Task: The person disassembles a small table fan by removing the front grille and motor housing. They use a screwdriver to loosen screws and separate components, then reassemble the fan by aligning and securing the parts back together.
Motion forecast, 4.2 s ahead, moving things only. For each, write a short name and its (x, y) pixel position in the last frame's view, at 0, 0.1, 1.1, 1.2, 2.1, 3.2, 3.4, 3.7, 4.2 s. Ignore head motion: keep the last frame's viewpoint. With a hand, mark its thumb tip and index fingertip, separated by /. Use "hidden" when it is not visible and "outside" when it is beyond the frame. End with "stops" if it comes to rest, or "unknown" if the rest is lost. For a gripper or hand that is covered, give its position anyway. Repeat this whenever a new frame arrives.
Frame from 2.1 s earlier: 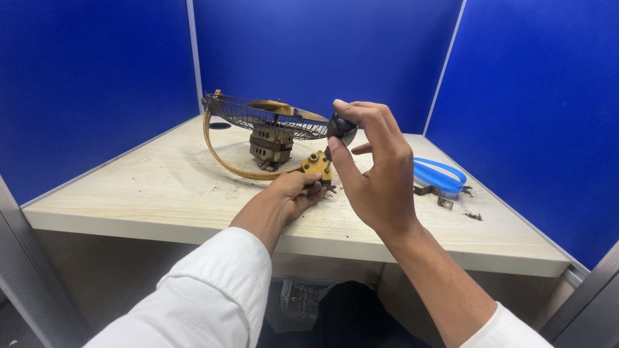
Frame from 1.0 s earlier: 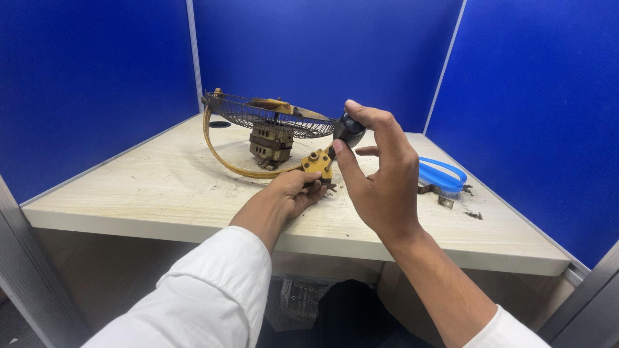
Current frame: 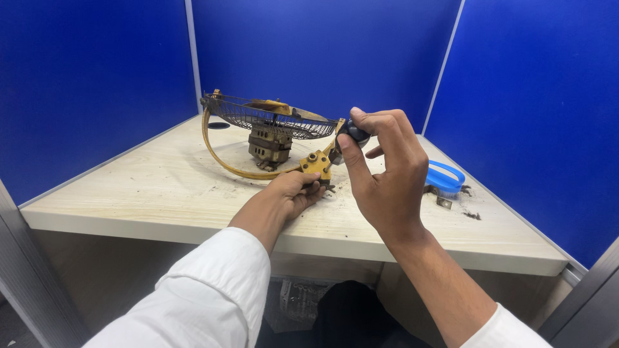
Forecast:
black-handled screwdriver: (344, 142) (346, 142) (351, 146) (352, 144) (410, 162) (383, 185) stops
left hand: (318, 174)/(319, 175) (318, 173)/(319, 175) (317, 173)/(317, 175) (317, 173)/(318, 174) (316, 171)/(316, 175) (309, 165)/(309, 169) (309, 166)/(310, 169) (321, 174)/(315, 174) (315, 186)/(289, 166)
right hand: (341, 133)/(351, 119) (341, 140)/(353, 122) (337, 146)/(366, 122) (342, 144)/(365, 122) (445, 149)/(459, 146) (331, 189)/(331, 184) (333, 188)/(333, 184) (334, 178)/(334, 174) (331, 183)/(321, 161)

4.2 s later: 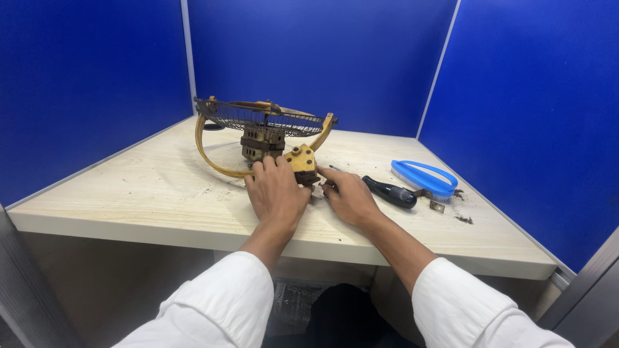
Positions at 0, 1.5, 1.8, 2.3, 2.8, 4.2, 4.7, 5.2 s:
small yellow table fan: (264, 135) (284, 104) (293, 101) (316, 105) (315, 104) (296, 108) (276, 110) (251, 128)
left hand: (309, 188)/(283, 169) (267, 104)/(269, 109) (233, 104)/(258, 106) (214, 111)/(249, 111) (206, 113)/(249, 121) (175, 139)/(225, 144) (157, 145)/(218, 147) (194, 145)/(208, 163)
right hand: (325, 186)/(316, 164) (325, 183)/(316, 178) (324, 184)/(316, 177) (321, 185)/(316, 178) (323, 184)/(318, 177) (326, 175)/(321, 166) (324, 176)/(321, 171) (344, 182)/(338, 176)

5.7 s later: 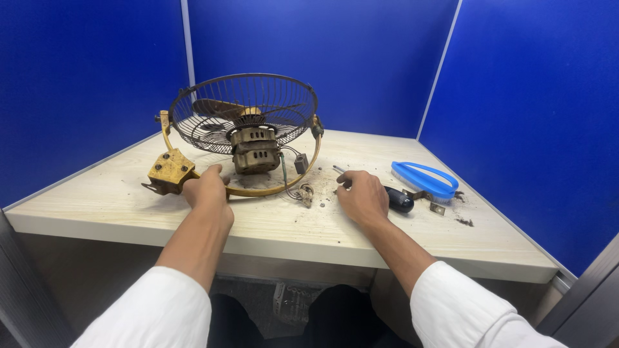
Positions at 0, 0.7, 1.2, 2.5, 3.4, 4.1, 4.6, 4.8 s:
left hand: (217, 167)/(214, 177) (225, 173)/(222, 184) (242, 183)/(231, 178) (255, 177)/(243, 141) (268, 173)/(277, 143) (270, 171)/(275, 142) (256, 174)/(264, 137) (248, 172)/(262, 139)
right hand: (343, 188)/(340, 180) (313, 197)/(307, 181) (307, 201)/(304, 184) (331, 178)/(330, 175) (310, 201)/(309, 196) (336, 201)/(329, 197) (309, 176)/(306, 168) (285, 169)/(293, 158)

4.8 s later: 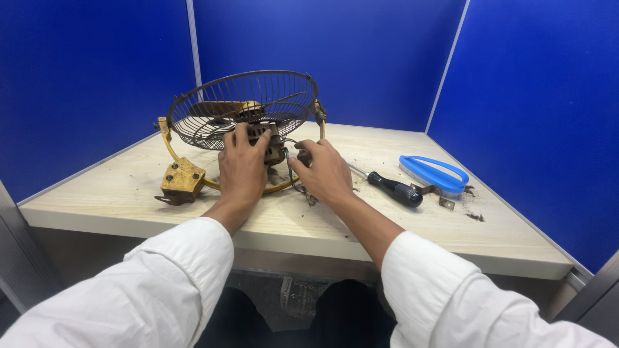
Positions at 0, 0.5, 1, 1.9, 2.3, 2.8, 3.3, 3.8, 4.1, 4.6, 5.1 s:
small yellow table fan: (251, 129) (254, 129) (265, 137) stops
left hand: (255, 164)/(268, 131) (261, 171)/(269, 134) (279, 179)/(281, 142) (299, 154)/(298, 147) (298, 148)/(296, 143) (298, 149)/(295, 141) (298, 148)/(295, 140) (299, 150)/(298, 142) stops
right hand: (291, 161)/(300, 150) (295, 169)/(300, 166) (300, 167)/(314, 161) (303, 163)/(305, 154) (301, 165)/(303, 156) (301, 166)/(304, 157) (301, 165)/(306, 153) (305, 173)/(308, 165) (304, 170)/(310, 166) (308, 163)/(312, 159) (312, 161)/(313, 157)

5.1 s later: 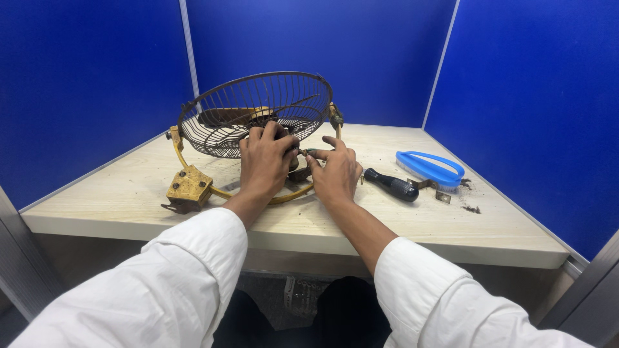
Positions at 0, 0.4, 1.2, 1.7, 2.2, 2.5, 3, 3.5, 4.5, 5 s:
left hand: (297, 151)/(296, 142) (297, 150)/(296, 144) (295, 152)/(291, 145) (295, 156)/(294, 147) (300, 157)/(291, 154) (295, 158)/(293, 149) (292, 145)/(287, 142) (278, 140)/(275, 138) stops
right hand: (307, 159)/(309, 155) (306, 159)/(309, 156) (306, 157)/(309, 158) (306, 161)/(308, 160) (306, 161)/(309, 163) (306, 161)/(308, 161) (305, 161)/(308, 162) (301, 163)/(302, 155) (297, 164)/(299, 156) (294, 165)/(297, 156)

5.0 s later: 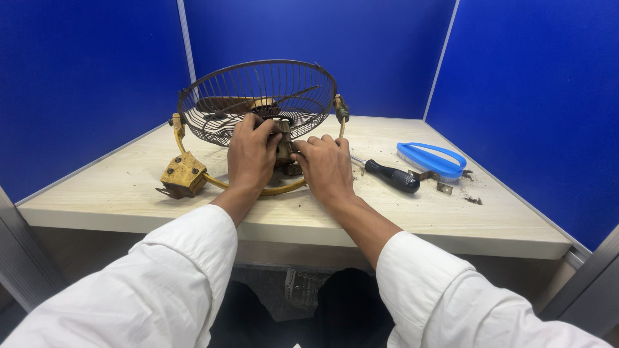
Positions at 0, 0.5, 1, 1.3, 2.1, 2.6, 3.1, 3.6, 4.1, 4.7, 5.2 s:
left hand: (280, 134)/(274, 131) (280, 135)/(276, 133) (282, 133)/(279, 131) (282, 132)/(280, 130) (283, 130)/(280, 127) (284, 131)/(282, 128) (285, 130)/(282, 127) (284, 131)/(287, 125) (286, 127)/(284, 124) (286, 129)/(284, 124) (290, 150)/(286, 128)
right hand: (292, 156)/(296, 147) (290, 153)/(298, 143) (293, 150)/(296, 134) (292, 150)/(287, 128) (291, 153)/(292, 131) (292, 151)/(292, 133) (291, 153)/(300, 146) (294, 150)/(297, 134) (294, 146)/(292, 125) stops

